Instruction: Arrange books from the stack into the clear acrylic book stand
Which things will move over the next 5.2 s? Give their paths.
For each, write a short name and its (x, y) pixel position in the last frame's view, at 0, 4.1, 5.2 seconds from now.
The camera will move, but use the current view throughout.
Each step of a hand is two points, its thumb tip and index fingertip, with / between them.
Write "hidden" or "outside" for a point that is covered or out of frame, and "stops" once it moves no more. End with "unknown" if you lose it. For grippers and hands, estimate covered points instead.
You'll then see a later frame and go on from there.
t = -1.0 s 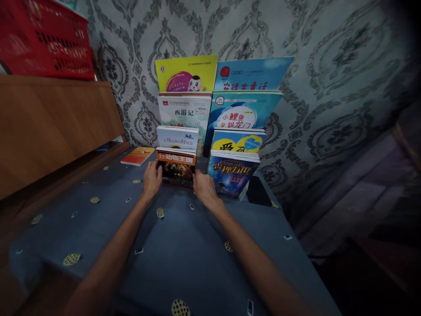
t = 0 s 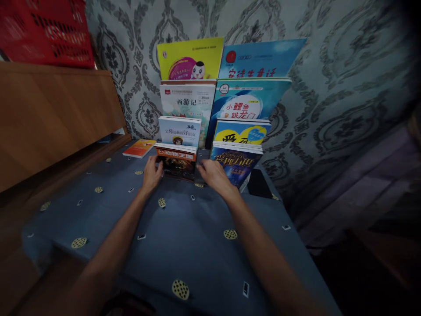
orange and yellow paperback book: (139, 148) (133, 154) hidden
left hand: (161, 161)/(162, 157) (133, 163)/(134, 160) unknown
right hand: (198, 166)/(199, 170) (161, 204)/(158, 206) (163, 206)/(158, 206)

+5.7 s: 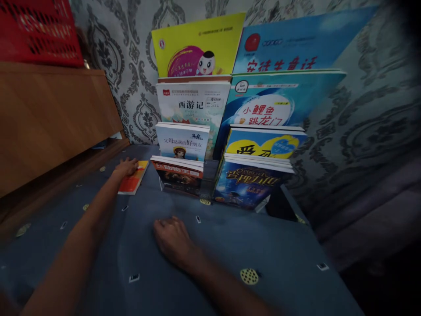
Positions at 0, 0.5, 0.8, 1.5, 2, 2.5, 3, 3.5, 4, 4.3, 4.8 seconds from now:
orange and yellow paperback book: (132, 176) (126, 194) (129, 206) (138, 233) (137, 233) (142, 231) (139, 232) (137, 233) (144, 241) (159, 248) (160, 247)
left hand: (139, 165)/(139, 162) (131, 177)/(129, 177) (130, 183)/(126, 184) (140, 209)/(141, 206) (120, 233)/(122, 223) (113, 243)/(116, 232) (113, 243)/(116, 232) (113, 244)/(116, 231) (125, 239)/(125, 227) (144, 231)/(148, 216) (163, 314)/(167, 265)
right hand: (159, 231)/(155, 231) (156, 227)/(156, 230) (158, 221)/(156, 221) (155, 223)/(155, 227) (149, 231)/(147, 231) (115, 218)/(110, 209) (132, 218)/(133, 204) (160, 221)/(155, 212) (173, 257)/(170, 250) (174, 286)/(171, 286) (183, 221)/(179, 213)

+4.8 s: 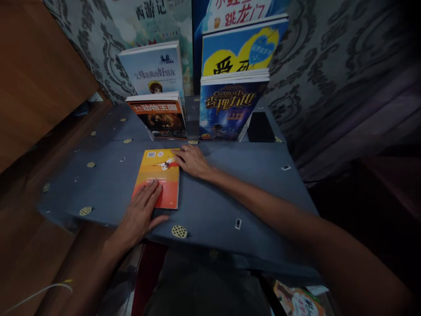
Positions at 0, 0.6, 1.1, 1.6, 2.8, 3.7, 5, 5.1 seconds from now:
orange and yellow paperback book: (158, 177) (160, 175) (160, 175) (165, 176) (158, 177) (161, 184) stops
left hand: (166, 211)/(163, 184) (164, 204)/(169, 187) (162, 202)/(169, 187) (168, 208)/(170, 188) (178, 200)/(172, 189) (184, 190)/(181, 178) (138, 180)/(137, 175) (139, 185)/(137, 183)
right hand: (175, 158)/(172, 154) (176, 152)/(174, 150) (175, 155)/(173, 154) (182, 206)/(177, 208) (176, 161)/(171, 154) (193, 163)/(185, 167) (180, 193)/(182, 193) (182, 185)/(179, 182)

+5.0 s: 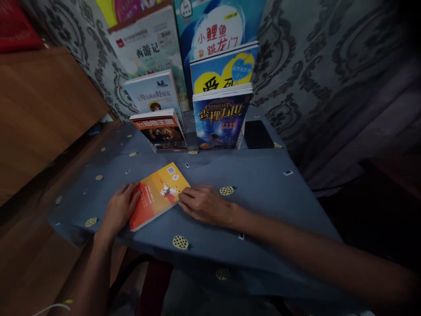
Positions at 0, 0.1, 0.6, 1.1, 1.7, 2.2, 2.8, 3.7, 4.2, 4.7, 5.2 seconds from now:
orange and yellow paperback book: (158, 195) (160, 194) (168, 193) (172, 192) (173, 192) (173, 192) (169, 191) (164, 188) stops
left hand: (139, 190)/(139, 185) (140, 194)/(140, 193) (169, 214)/(165, 209) (184, 221)/(180, 202) (183, 220)/(182, 202) (183, 220)/(182, 202) (184, 220)/(181, 203) (166, 206)/(167, 192) (187, 200)/(182, 187) (186, 199)/(183, 187) (149, 183)/(150, 178)
right hand: (179, 201)/(181, 202) (181, 193)/(179, 191) (183, 188)/(173, 184) (188, 195)/(185, 206) (189, 193)/(186, 203) (189, 190)/(186, 200) (175, 178)/(169, 176) (198, 185)/(189, 184) (201, 180)/(191, 179) (200, 185)/(189, 183) (198, 193)/(189, 190)

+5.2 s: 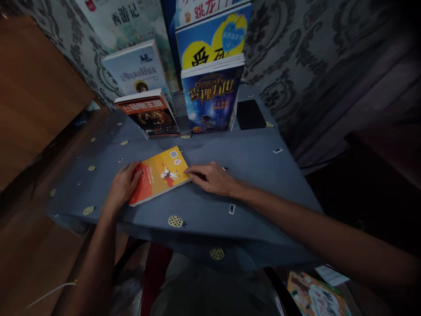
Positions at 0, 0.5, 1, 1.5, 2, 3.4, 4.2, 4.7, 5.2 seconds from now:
orange and yellow paperback book: (159, 176) (152, 173) (150, 172) (149, 172) (149, 175) (156, 181) (159, 174) (142, 157) (150, 165)
left hand: (142, 169)/(143, 165) (137, 190)/(133, 193) (166, 198)/(162, 183) (164, 198)/(160, 185) (133, 174)/(130, 166) (144, 178)/(136, 163) (143, 167)/(142, 165) (98, 141)/(127, 140) (112, 154)/(136, 154)
right hand: (190, 175)/(182, 174) (173, 162)/(166, 159) (171, 167)/(162, 166) (169, 184)/(161, 187) (167, 181)/(160, 181) (173, 180)/(163, 174) (172, 160)/(169, 157) (152, 158)/(149, 145) (166, 174)/(159, 166)

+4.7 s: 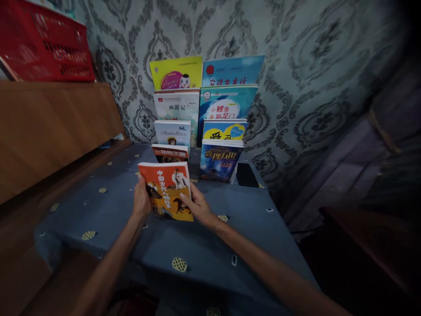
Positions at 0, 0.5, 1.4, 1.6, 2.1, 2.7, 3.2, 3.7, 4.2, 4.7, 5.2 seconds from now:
orange and yellow paperback book: (168, 191) (170, 199) (166, 186) (167, 180) (170, 169) (173, 144) (172, 145) (173, 151) (175, 154) stops
left hand: (141, 172)/(155, 174) (143, 183)/(156, 186) (154, 181)/(154, 189) (155, 174)/(155, 183) (157, 162)/(160, 168) (159, 139)/(163, 139) (159, 142)/(162, 144) (160, 147)/(163, 149) (167, 150)/(161, 148) (164, 150)/(160, 147) (166, 150)/(158, 138)
right hand: (180, 195)/(175, 184) (185, 211)/(178, 203) (182, 196)/(180, 196) (181, 188)/(181, 189) (181, 173)/(180, 174) (184, 150)/(185, 150) (185, 152)/(184, 149) (185, 158)/(184, 156) (186, 161)/(188, 159) stops

